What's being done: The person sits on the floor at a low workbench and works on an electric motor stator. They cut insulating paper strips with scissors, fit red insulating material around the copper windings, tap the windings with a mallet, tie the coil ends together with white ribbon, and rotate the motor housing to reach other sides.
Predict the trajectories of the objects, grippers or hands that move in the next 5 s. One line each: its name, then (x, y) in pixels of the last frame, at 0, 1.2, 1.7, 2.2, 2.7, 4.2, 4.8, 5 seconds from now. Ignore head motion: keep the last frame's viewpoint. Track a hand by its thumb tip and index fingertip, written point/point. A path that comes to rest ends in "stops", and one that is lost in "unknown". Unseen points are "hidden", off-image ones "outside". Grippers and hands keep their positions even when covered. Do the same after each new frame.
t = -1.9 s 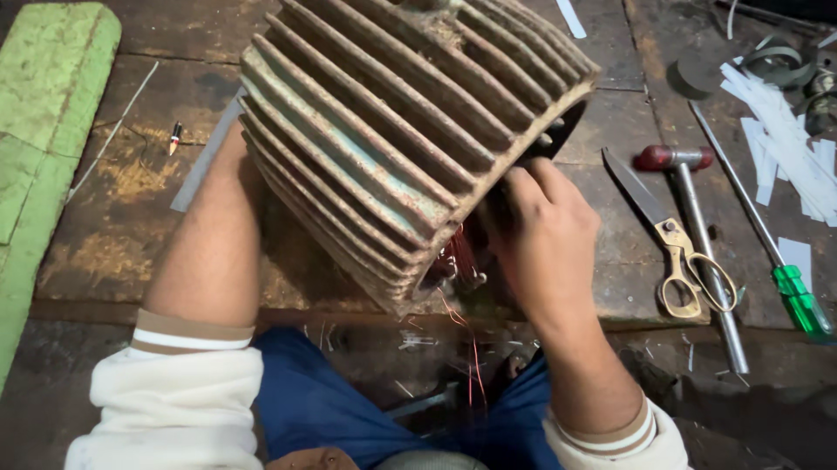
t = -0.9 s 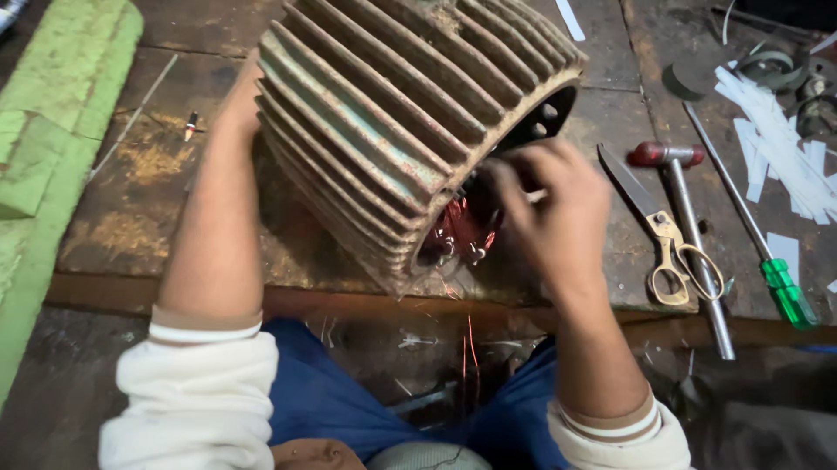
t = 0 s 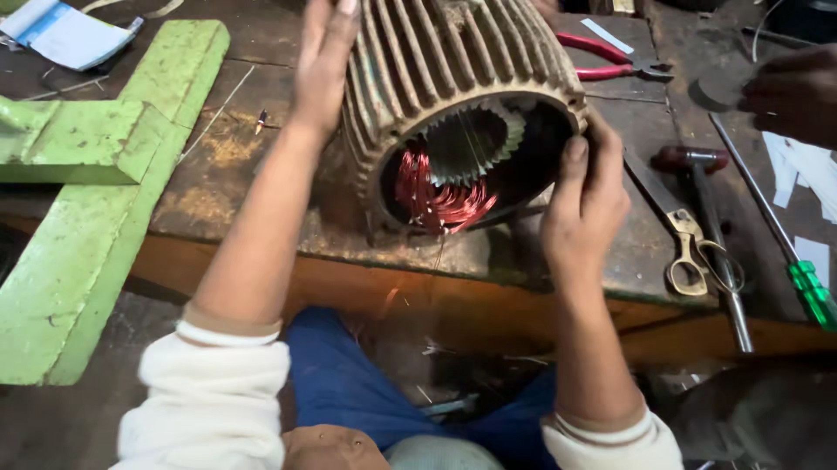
ribbed motor stator with copper windings: (460, 104) (455, 106) (455, 106) (455, 106) (455, 106) (449, 121) (451, 112) (459, 103)
right hand: (571, 144)/(587, 113) (445, 228)/(467, 216) (497, 212)/(510, 196) (501, 195)/(502, 189) (498, 206)/(509, 186) (491, 230)/(507, 184) (486, 227)/(505, 171) (493, 231)/(506, 186)

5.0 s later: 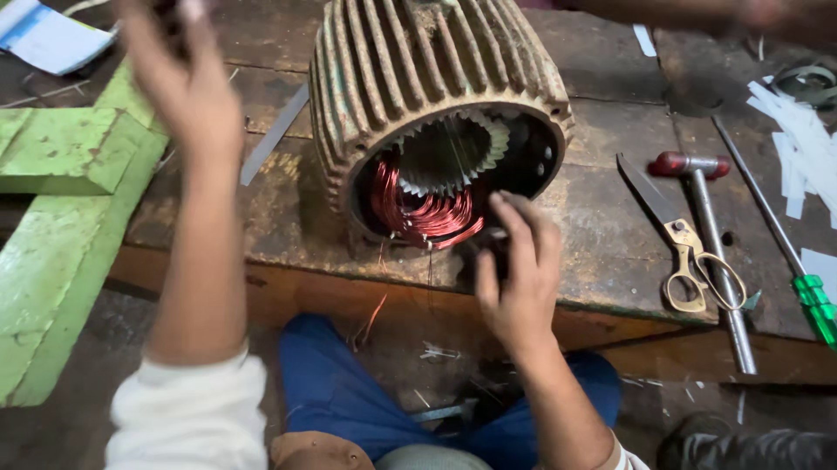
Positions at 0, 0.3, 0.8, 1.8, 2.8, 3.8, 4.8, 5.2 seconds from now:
ribbed motor stator with copper windings: (441, 115) (441, 115) (441, 115) (441, 115) (432, 89) (404, 123) stops
left hand: (197, 19)/outside (410, 255)/(400, 206) (407, 241)/(400, 205) (401, 284)/(331, 234) (383, 57)/(368, 44) (442, 274)/(437, 241) (441, 242)/(439, 206) (435, 256)/(441, 216)
right hand: (481, 245)/(492, 198) (447, 246)/(459, 226) (437, 237)/(445, 229) (539, 262)/(547, 240) outside (512, 220)/(504, 196) (469, 233)/(468, 205) (494, 230)/(484, 213)

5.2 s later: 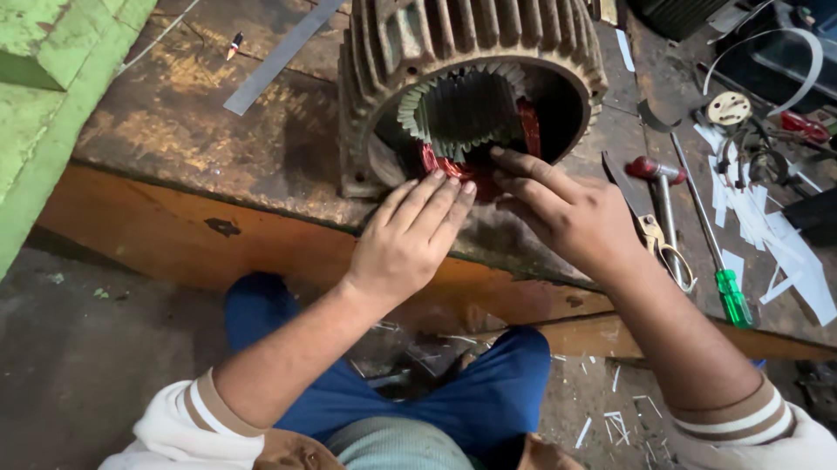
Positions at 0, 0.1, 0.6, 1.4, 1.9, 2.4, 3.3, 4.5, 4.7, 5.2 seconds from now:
red-headed mallet with metal handle: (668, 222) (668, 222) (668, 222) (667, 225) (537, 270) (563, 189) (561, 245) (521, 223) (529, 198) (491, 181)
left hand: (453, 221)/(467, 182) (459, 213)/(466, 181) (468, 198)/(459, 182) (448, 205)/(453, 188) (460, 198)/(456, 182) (457, 204)/(446, 195) (471, 194)/(457, 183) (451, 201)/(441, 186) (448, 205)/(444, 189) (442, 204)/(442, 189)
right hand: (510, 203)/(506, 185) (507, 202)/(507, 183) (508, 215)/(509, 191) (660, 221)/(671, 214) (582, 254)/(549, 245) (587, 218)/(523, 192) (571, 275)/(558, 255) (535, 256)/(533, 212) (526, 243)/(526, 199) (511, 226)/(512, 177)

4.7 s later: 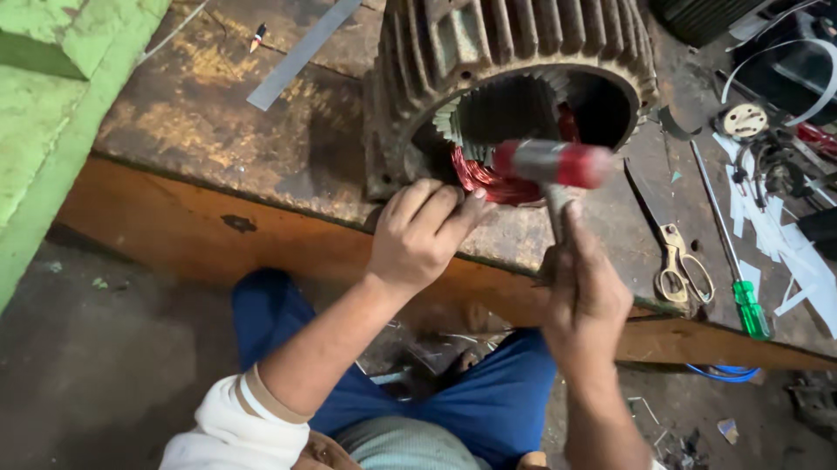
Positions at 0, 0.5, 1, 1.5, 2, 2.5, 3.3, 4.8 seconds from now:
red-headed mallet with metal handle: (560, 209) (519, 190) (507, 176) (525, 205) (578, 263) (642, 212) (609, 194) (609, 194)
left hand: (477, 213)/(475, 197) (471, 212)/(473, 197) (470, 209)/(472, 198) (476, 204)/(470, 198) (493, 200)/(471, 188) (502, 211)/(488, 198) (502, 207)/(490, 198) (539, 174)/(497, 151)
right hand: (553, 254)/(557, 210) (538, 236)/(543, 187) (523, 223)/(525, 174) (533, 251)/(535, 208) (599, 291)/(594, 259) (657, 220)/(656, 189) (555, 205)/(539, 191) (576, 209)/(577, 202)

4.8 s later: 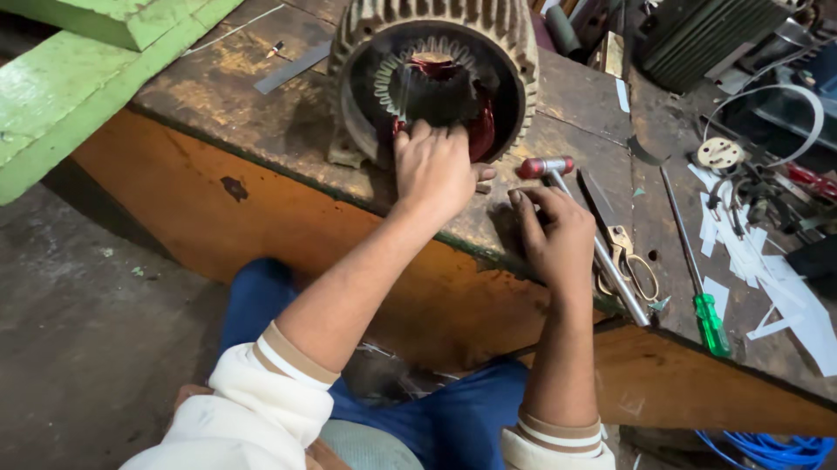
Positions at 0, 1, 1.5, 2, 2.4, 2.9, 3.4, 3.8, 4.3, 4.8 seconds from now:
left hand: (494, 170)/(458, 147) (450, 173)/(446, 149) (459, 162)/(461, 154) (460, 182)/(457, 165) (450, 186)/(453, 165) (385, 325)/(398, 312) (348, 386)/(355, 360) (351, 394)/(356, 369) (354, 380)/(355, 359) (398, 375)/(369, 349)
right hand: (517, 195)/(522, 191) (519, 210)/(523, 206) (527, 201)/(529, 199) (537, 205)/(535, 200) (529, 196)/(526, 193) (543, 194)/(543, 193) (525, 192)/(534, 192) (523, 191)/(531, 190) (522, 192)/(530, 191) (536, 190)/(545, 198)

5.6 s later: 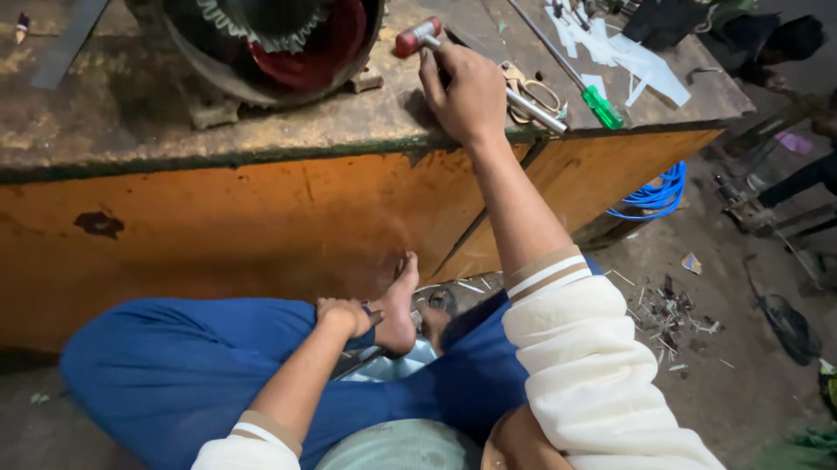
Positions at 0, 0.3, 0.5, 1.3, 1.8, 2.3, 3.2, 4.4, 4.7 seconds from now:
left hand: (396, 311)/(369, 300) (391, 315)/(358, 306) (387, 326)/(350, 314) (408, 373)/(389, 346) (137, 55)/(117, 66) (138, 77)/(121, 86) (148, 95)/(139, 102) (213, 10)/outside (236, 52)/(158, 10)
right hand: (421, 53)/(429, 56) (413, 57)/(422, 46) (410, 56)/(416, 46) (384, 166)/(391, 168) (313, 309)/(344, 311) (327, 330)/(335, 326) (328, 339)/(323, 313) (326, 327)/(327, 317) (322, 332)/(323, 322)

